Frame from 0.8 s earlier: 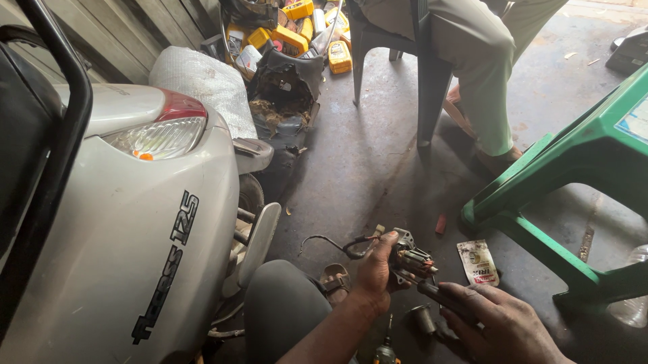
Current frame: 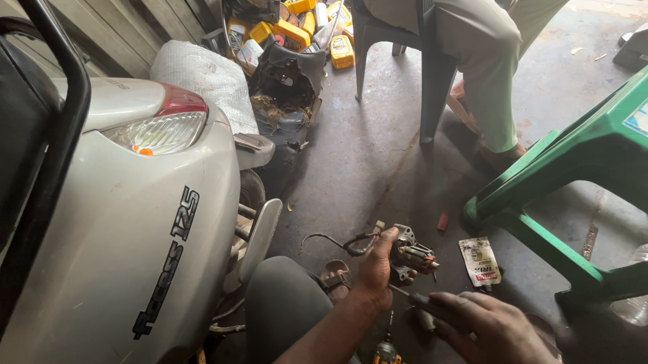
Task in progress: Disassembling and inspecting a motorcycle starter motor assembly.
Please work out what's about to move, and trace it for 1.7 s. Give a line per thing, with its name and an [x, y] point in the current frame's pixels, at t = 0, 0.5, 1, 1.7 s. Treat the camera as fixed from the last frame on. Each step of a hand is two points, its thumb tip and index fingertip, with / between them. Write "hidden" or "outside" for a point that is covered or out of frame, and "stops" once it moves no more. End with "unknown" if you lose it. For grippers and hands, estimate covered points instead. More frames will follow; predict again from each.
right hand: [437, 327]/[431, 295] [459, 318]/[444, 296] [440, 318]/[428, 290] [439, 317]/[427, 292]

